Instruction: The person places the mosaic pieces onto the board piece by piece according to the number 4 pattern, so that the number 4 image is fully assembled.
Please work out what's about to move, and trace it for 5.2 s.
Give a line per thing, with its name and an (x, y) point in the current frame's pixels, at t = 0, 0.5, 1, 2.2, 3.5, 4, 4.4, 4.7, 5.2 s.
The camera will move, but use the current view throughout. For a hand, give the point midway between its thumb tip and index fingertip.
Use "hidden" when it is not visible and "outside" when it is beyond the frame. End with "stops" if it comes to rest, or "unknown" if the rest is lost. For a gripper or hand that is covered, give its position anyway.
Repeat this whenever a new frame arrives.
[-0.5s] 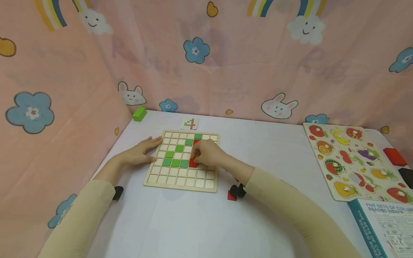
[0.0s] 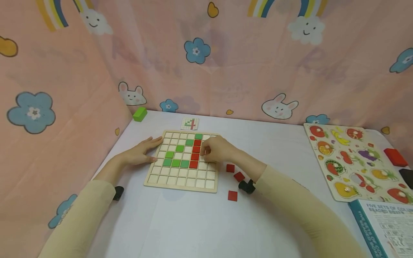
red square mosaic tile: (230, 168) (230, 168) (229, 165) (191, 173) stops
red square mosaic tile: (239, 177) (239, 177) (239, 177) hidden (239, 174) (218, 167) (192, 179) (190, 182) (190, 182)
right hand: (205, 159) (230, 165) (230, 167) (194, 171) (241, 176) (218, 168) (194, 176) (192, 179) (217, 182)

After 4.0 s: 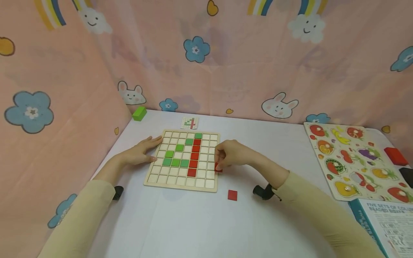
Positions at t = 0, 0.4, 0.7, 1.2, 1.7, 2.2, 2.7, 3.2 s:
red square mosaic tile: (218, 167) (192, 178) (190, 181) stops
red square mosaic tile: (232, 195) (232, 195) (232, 195) (232, 195) (232, 195) (233, 195) (213, 164) hidden
right hand: (218, 167) (194, 176) (192, 179) (216, 182) (230, 196) (233, 198) (215, 164) unknown

